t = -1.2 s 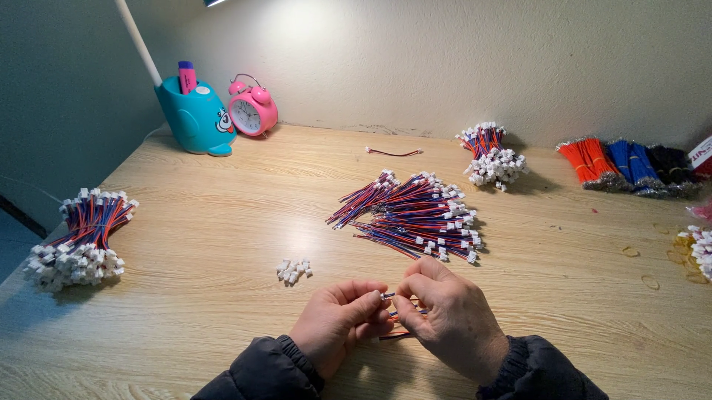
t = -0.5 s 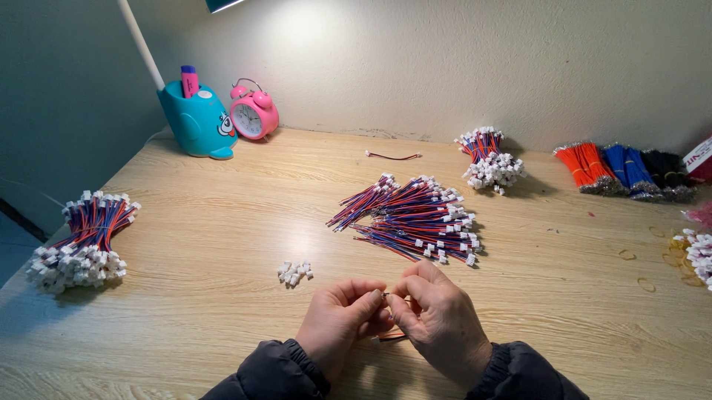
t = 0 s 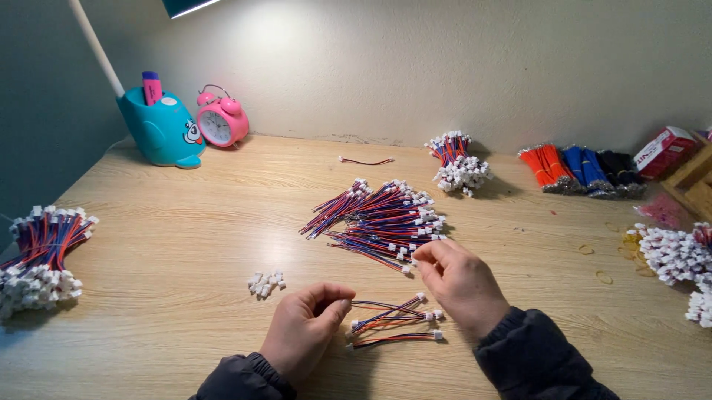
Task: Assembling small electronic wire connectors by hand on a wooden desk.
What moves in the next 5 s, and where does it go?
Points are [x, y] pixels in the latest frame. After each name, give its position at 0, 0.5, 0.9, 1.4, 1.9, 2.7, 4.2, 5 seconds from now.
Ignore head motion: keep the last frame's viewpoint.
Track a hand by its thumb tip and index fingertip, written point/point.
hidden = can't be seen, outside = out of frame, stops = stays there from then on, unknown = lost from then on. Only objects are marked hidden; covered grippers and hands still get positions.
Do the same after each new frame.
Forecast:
red and blue wire with one white connector: [375, 256] [378, 261] [376, 283] [375, 297] [364, 300] [361, 297] [360, 290] [363, 287]
left hand: [348, 302]/[355, 298] [348, 301]/[355, 293] [348, 295]/[348, 268] [354, 304]/[360, 306] [347, 301]/[347, 307] [348, 294]/[350, 301] stops
right hand: [422, 265]/[417, 260] [404, 274]/[409, 279] [400, 279]/[396, 279] [392, 289]/[390, 290] [369, 299]/[368, 283] [372, 300]/[377, 314] [371, 293]/[374, 308] [372, 289]/[376, 304]

